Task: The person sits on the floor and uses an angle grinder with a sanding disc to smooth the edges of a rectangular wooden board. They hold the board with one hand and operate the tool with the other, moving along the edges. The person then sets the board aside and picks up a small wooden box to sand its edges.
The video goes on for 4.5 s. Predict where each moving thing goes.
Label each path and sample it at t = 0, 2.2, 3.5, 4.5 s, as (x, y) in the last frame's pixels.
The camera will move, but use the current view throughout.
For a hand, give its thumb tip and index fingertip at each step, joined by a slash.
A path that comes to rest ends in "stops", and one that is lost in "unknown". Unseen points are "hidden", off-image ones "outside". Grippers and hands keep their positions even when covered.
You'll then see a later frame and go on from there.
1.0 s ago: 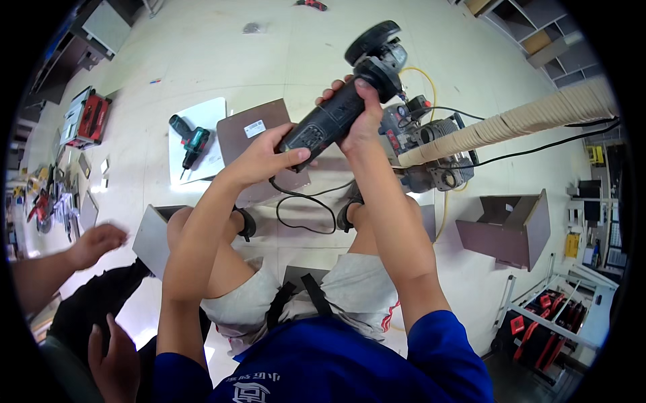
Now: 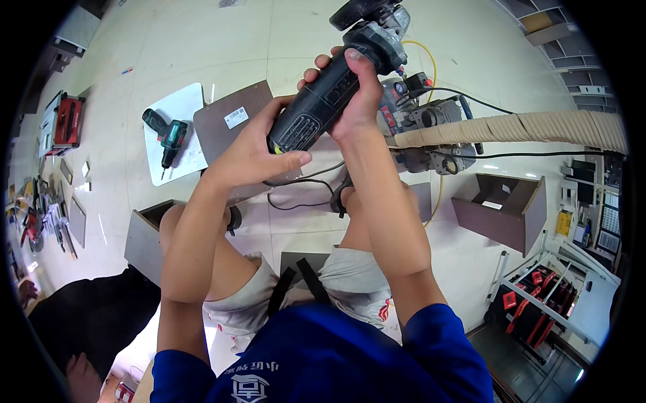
black angle grinder: (337, 81) (342, 80) (340, 92) (335, 100)
left hand: (311, 159)/(299, 102) (303, 159)/(310, 101) (251, 168)/(239, 139) (243, 166)/(241, 134)
right hand: (351, 51)/(335, 52) (359, 47)/(343, 51) (331, 85)/(331, 89) (332, 105)/(329, 105)

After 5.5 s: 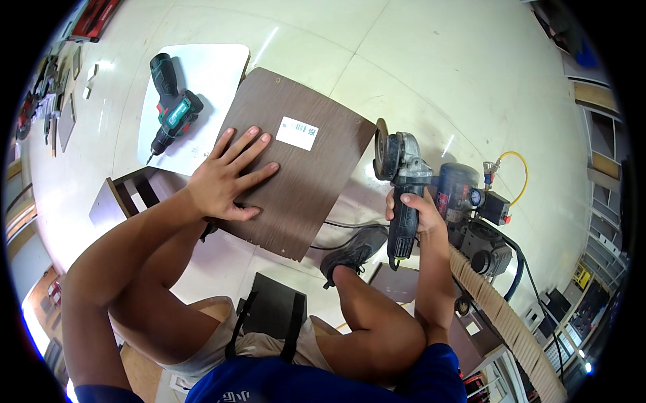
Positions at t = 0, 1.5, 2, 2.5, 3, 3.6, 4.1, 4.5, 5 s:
black angle grinder: (406, 189) (399, 194) (396, 190) (393, 199) (392, 191) (403, 182) (410, 180) (415, 173) (416, 177)
right hand: (402, 196)/(393, 183) (397, 197)/(384, 186) (395, 196)/(383, 183) (391, 200)/(379, 189) (390, 193)/(378, 183) (403, 188)/(389, 179) (411, 189)/(399, 177) (417, 184)/(405, 175) (415, 189)/(404, 174)

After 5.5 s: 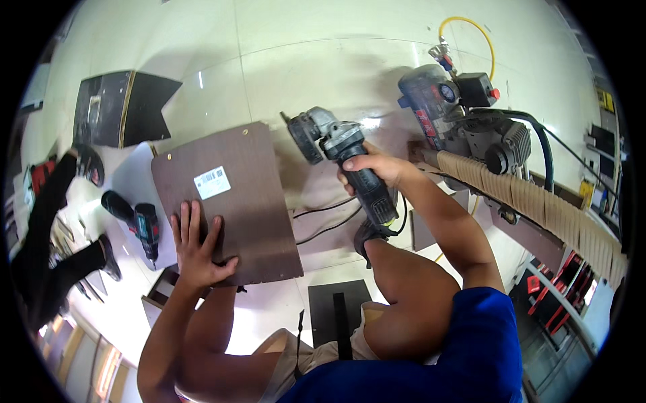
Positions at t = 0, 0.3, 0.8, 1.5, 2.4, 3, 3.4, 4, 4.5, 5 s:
black angle grinder: (350, 163) (337, 155) (338, 165) (339, 161) (339, 144) (342, 160) (341, 173) (338, 178) (337, 149) (354, 141)
right hand: (345, 164)/(340, 162) (332, 165)/(328, 167) (331, 172)/(327, 174) (337, 167)/(325, 162) (341, 150)/(327, 150) (341, 170)/(329, 161) (337, 182)/(326, 172) (332, 185)/(323, 176) (335, 163)/(328, 157) (354, 152)/(345, 149)

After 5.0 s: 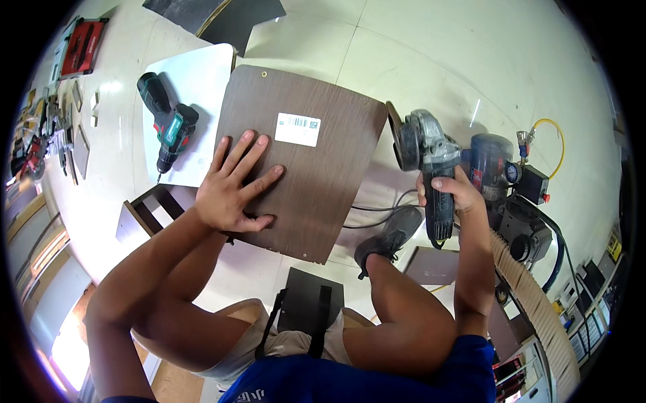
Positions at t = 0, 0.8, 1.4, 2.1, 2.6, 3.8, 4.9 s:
black angle grinder: (436, 169) (442, 145) (447, 153) (418, 179) (416, 166) (420, 149) (427, 154)
right hand: (434, 180)/(421, 170) (443, 163)/(430, 155) (445, 167)/(432, 153) (415, 188)/(404, 177) (414, 176)/(399, 165) (423, 166)/(406, 148) (430, 164)/(412, 156)

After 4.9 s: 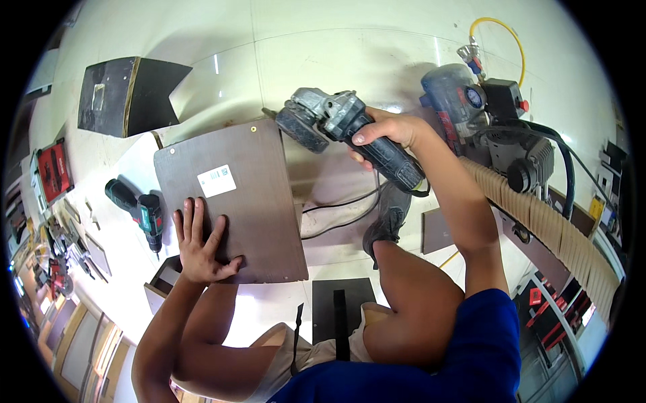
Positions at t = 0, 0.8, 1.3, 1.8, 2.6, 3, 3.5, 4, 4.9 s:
black angle grinder: (357, 133) (357, 140) (352, 131) (371, 141) (358, 148) (355, 152) (346, 191) (334, 158) (454, 307)
left hand: (242, 258)/(224, 214) (239, 257)/(221, 214) (242, 256)/(224, 214) (243, 255)/(227, 213) (244, 255)/(227, 212) (243, 254)/(226, 212) (241, 258)/(223, 215) (239, 256)/(220, 213) (360, 327)/(370, 306)
right hand: (360, 144)/(348, 142) (354, 149)/(346, 153) (354, 146)/(346, 137) (369, 153)/(355, 143) (359, 162)/(347, 154) (349, 164)/(343, 155) (337, 201)/(329, 188) (324, 171)/(324, 169) (475, 361)/(450, 314)

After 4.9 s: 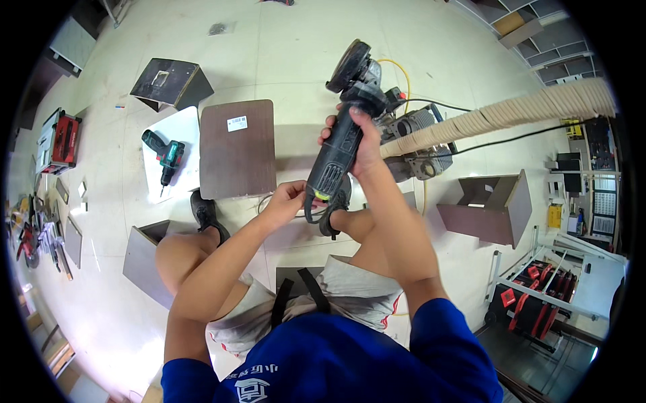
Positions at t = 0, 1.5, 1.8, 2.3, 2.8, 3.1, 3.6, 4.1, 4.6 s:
black angle grinder: (349, 123) (327, 199) (319, 204) (312, 207) (314, 205) (315, 203) (317, 210) (319, 209) (320, 205)
brown wooden board with white label: (237, 148) (249, 136) (248, 135) (257, 131) stops
left hand: (313, 191)/(319, 187) (235, 152)/(216, 160) (232, 150)/(211, 145) (259, 156)/(257, 136) (265, 156)/(262, 136) unknown
right hand: (355, 109)/(340, 109) (324, 197)/(320, 198) (314, 205)/(310, 206) (304, 211)/(303, 208) (310, 206)/(304, 211) (312, 205)/(306, 207) (314, 212)/(308, 209) (315, 211)/(309, 206) (316, 206)/(310, 204)

